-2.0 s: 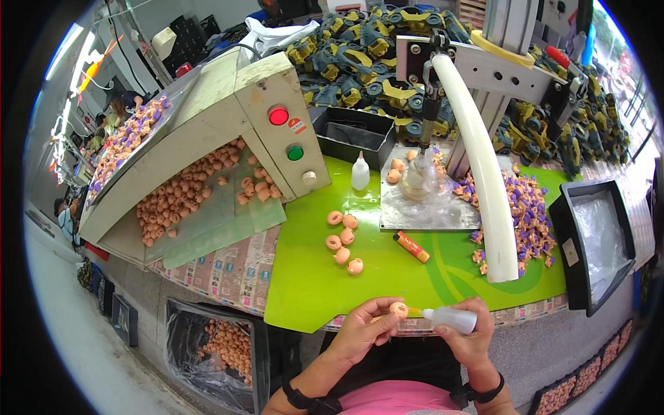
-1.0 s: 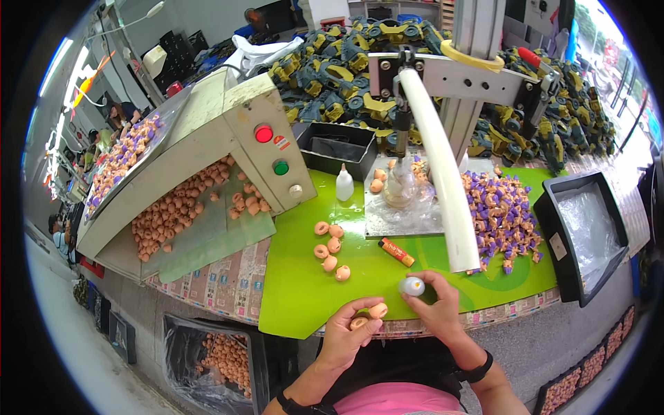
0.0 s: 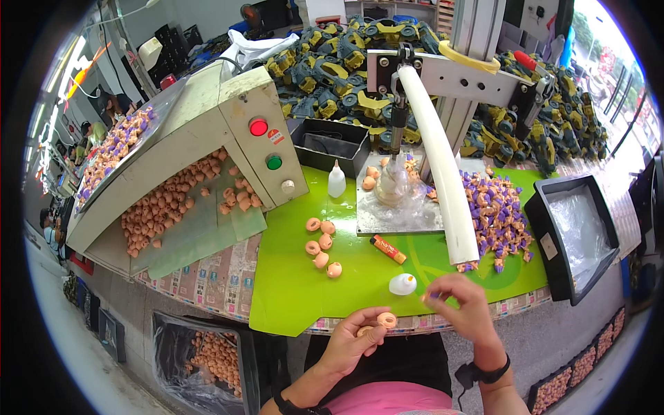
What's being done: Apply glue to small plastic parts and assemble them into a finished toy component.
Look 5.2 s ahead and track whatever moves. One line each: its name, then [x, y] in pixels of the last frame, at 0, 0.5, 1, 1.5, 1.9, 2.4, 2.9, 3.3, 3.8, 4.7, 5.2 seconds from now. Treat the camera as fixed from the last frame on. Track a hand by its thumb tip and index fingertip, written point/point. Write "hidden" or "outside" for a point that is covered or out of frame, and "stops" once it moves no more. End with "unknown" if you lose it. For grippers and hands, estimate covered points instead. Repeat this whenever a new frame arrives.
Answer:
long white press lever: [442, 158] [442, 158] [442, 158] [451, 117] [394, 16] [398, 24] [398, 24] [398, 24] [398, 24] [438, 149] [437, 157]
peach doll head: [387, 320] [399, 328] [399, 330] [372, 323] [358, 322] [358, 305] [333, 261] [385, 190] [386, 191] hidden hidden
purple and peach doll body: [432, 298] [415, 326] [412, 328] [378, 314] [357, 311] [351, 294] [328, 247] [378, 180] [388, 185] hidden hidden
left hand: [384, 329]/[386, 311] [397, 336]/[403, 321] [394, 332]/[399, 325] [368, 326]/[373, 315] [355, 325]/[361, 317] [352, 308]/[358, 299] [332, 263]/[338, 262] [390, 189]/[388, 189] [390, 192]/[382, 183] [392, 220]/[388, 207] [344, 283]/[346, 275]
right hand: [433, 300]/[434, 290] [415, 330]/[415, 318] [409, 335]/[412, 321] [409, 191]/[397, 138] [417, 52]/[422, 20] [391, 223]/[386, 197] [572, 247]/[576, 245] [541, 230]/[542, 225] [459, 210]/[457, 184] [400, 225]/[408, 195] [382, 290]/[392, 262]

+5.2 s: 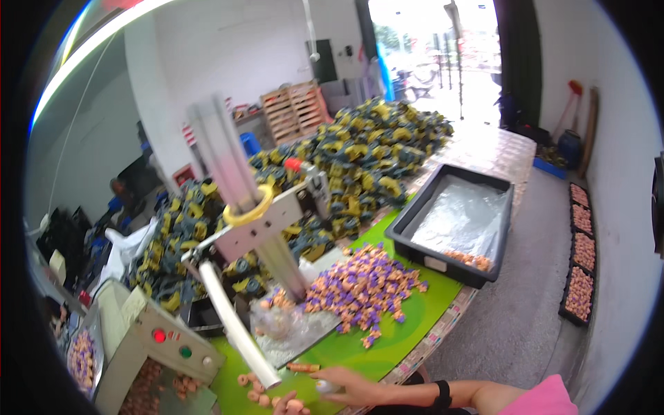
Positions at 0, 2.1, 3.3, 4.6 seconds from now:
white glue bottle with yellow nozzle: [329, 386] [365, 382] [323, 379] [323, 379]
peach doll head: hidden [325, 405] [320, 409] [343, 404]
left hand: [294, 404]/[292, 398] [317, 410]/[322, 398] outside/[314, 404] [339, 411]/[342, 400]
right hand: [323, 393]/[315, 371] [361, 393]/[363, 376] [357, 332]/[350, 329] [350, 397]/[344, 392]

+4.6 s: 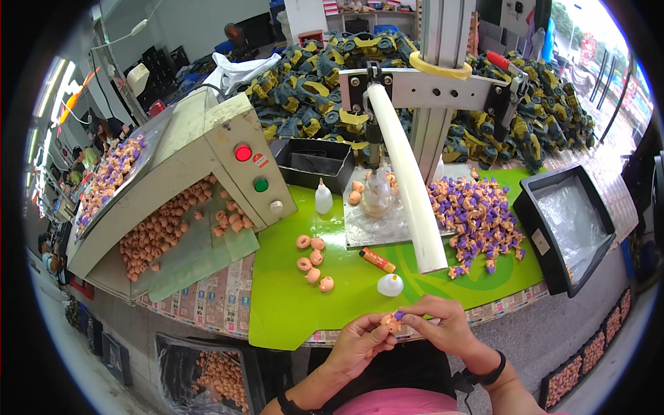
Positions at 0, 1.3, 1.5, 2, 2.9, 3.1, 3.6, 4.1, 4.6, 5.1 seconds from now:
white glue bottle with yellow nozzle: [390, 285] [390, 285] [390, 285] [390, 285] [390, 285] [390, 285] [390, 285] [406, 293] [432, 316] [423, 320]
long white press lever: [408, 171] [408, 171] [408, 171] [408, 171] [365, 45] [424, 52] [410, 168] stops
peach doll head: hidden [372, 202] [450, 202] hidden hidden hidden hidden hidden hidden hidden
purple and peach doll body: hidden [375, 200] [460, 199] hidden hidden hidden hidden hidden hidden hidden
peach doll head: [389, 324] [343, 309] [306, 297] [354, 218] [376, 202] hidden hidden hidden hidden hidden
purple and peach doll body: [399, 315] [335, 298] [296, 290] [347, 211] [378, 196] hidden hidden hidden hidden hidden
peach doll head: hidden [327, 342] [296, 330] hidden hidden hidden [335, 260] [356, 310] [372, 309] [374, 309]
left hand: [382, 329]/[390, 318] [335, 313]/[340, 303] [302, 302]/[305, 286] [356, 222]/[359, 221] [380, 205]/[373, 195] [378, 206]/[372, 195] [335, 245]/[339, 229] [347, 311]/[359, 297] [365, 314]/[373, 302] [364, 314]/[373, 303]
right hand: [407, 321]/[405, 312] [377, 226]/[373, 214] [448, 219]/[445, 213] [556, 227]/[559, 238] [349, 76]/[375, 32] [370, 24]/outside [415, 274]/[441, 226] [399, 303]/[406, 281] [415, 326]/[433, 306] [407, 330]/[422, 310]

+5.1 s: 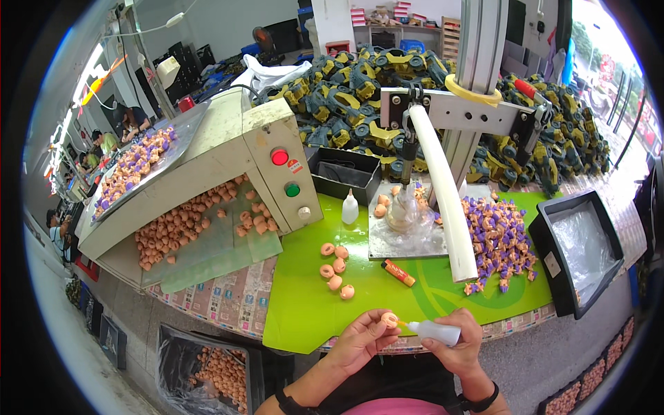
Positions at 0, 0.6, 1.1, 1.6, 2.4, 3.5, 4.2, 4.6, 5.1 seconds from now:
white glue bottle with yellow nozzle: [438, 332] [441, 333] [442, 312] [412, 299] stops
long white press lever: [445, 187] [445, 187] [445, 187] [445, 187] [445, 187] [445, 187] [468, 155] [404, 64] [404, 64]
peach doll head: hidden hidden hidden hidden hidden hidden hidden [392, 216] [414, 216]
purple and peach doll body: hidden hidden hidden hidden hidden hidden hidden [403, 215] [423, 215]
peach doll head: [389, 320] [390, 320] [388, 319] [378, 322] [398, 328] [407, 336] [381, 325] [347, 314] [356, 279]
purple and peach doll body: hidden hidden hidden hidden [438, 303] [420, 334] [385, 314] [345, 300] [348, 267]
left hand: [380, 323]/[388, 313] [382, 324]/[388, 314] [380, 326]/[385, 312] [371, 331]/[373, 314] [390, 333]/[396, 320] [404, 340]/[405, 333] [367, 321]/[379, 320] [332, 314]/[344, 308] [346, 277]/[354, 271]
right hand: [420, 341]/[437, 322] [426, 341]/[442, 324] [428, 319]/[444, 302] [427, 299]/[433, 280] [441, 303]/[443, 295] [419, 336]/[421, 328] [444, 201]/[436, 164] [439, 137]/[440, 114] [421, 233]/[407, 224]

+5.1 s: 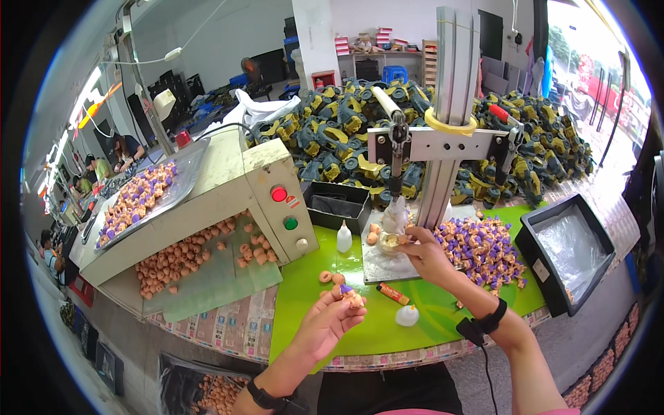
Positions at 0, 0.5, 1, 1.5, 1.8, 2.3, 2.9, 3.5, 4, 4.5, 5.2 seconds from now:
white glue bottle with yellow nozzle: [407, 315] [407, 315] [407, 315] [407, 315] [407, 315] [407, 315] [407, 315] [406, 316] [424, 328] [436, 332] [431, 332]
long white press lever: [387, 103] [387, 103] [387, 103] [398, 64] [429, 200] [426, 214] stops
peach doll head: [354, 301] [386, 244] [390, 242] hidden hidden hidden hidden hidden hidden hidden hidden
purple and peach doll body: [345, 290] [380, 237] [391, 237] hidden hidden hidden hidden hidden hidden hidden hidden
peach doll head: [337, 290] [337, 290] [337, 290] [337, 290] [337, 290] [339, 294] [342, 299] [365, 317] [382, 319] [385, 321] [388, 321]
peach doll head: [326, 296] [326, 296] [326, 296] [326, 296] [326, 296] hidden hidden [358, 328] stops
peach doll head: [334, 306] [334, 306] [334, 306] [334, 306] [334, 306] hidden hidden hidden [370, 323] [374, 325] [375, 327]
peach doll head: [346, 314] [346, 314] hidden hidden hidden hidden hidden [349, 342] [364, 344] stops
left hand: [344, 300]/[351, 294] [385, 245]/[387, 245] [395, 242]/[386, 239] [392, 244]/[387, 237] [388, 273]/[380, 249] [347, 311]/[342, 285] [346, 303]/[343, 294] [352, 313]/[364, 313] [375, 322]/[379, 313] [378, 327]/[381, 317] [381, 328]/[382, 319]
right hand: [411, 256]/[397, 248] [558, 263]/[559, 269] [462, 248]/[462, 232] [383, 116]/[426, 72] [415, 258]/[420, 241] [425, 331]/[429, 306] [431, 335]/[430, 318] [404, 327]/[412, 307] [414, 343]/[421, 317] [420, 346]/[438, 328] [417, 343]/[431, 326]

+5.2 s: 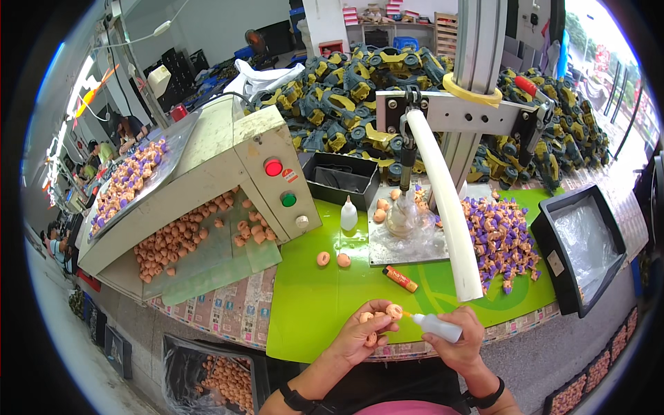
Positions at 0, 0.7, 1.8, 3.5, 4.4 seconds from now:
white glue bottle with yellow nozzle: [440, 327] [449, 323] [417, 298] stops
peach doll head: [394, 311] [394, 312] [419, 320] [417, 364] [342, 346]
peach doll head: [366, 317] [364, 317] [368, 320] [378, 340] [328, 331]
peach doll head: [370, 339] [368, 339] [366, 340] hidden [340, 346]
purple and peach doll body: hidden hidden hidden [420, 326] [351, 307]
left hand: [386, 317]/[387, 307] [383, 317]/[384, 303] [379, 319]/[383, 305] [408, 336]/[408, 331] [351, 320]/[359, 315]
right hand: [424, 336]/[440, 319] [432, 332]/[451, 315] [464, 246]/[466, 235] [434, 324]/[432, 307] [425, 209]/[423, 198]

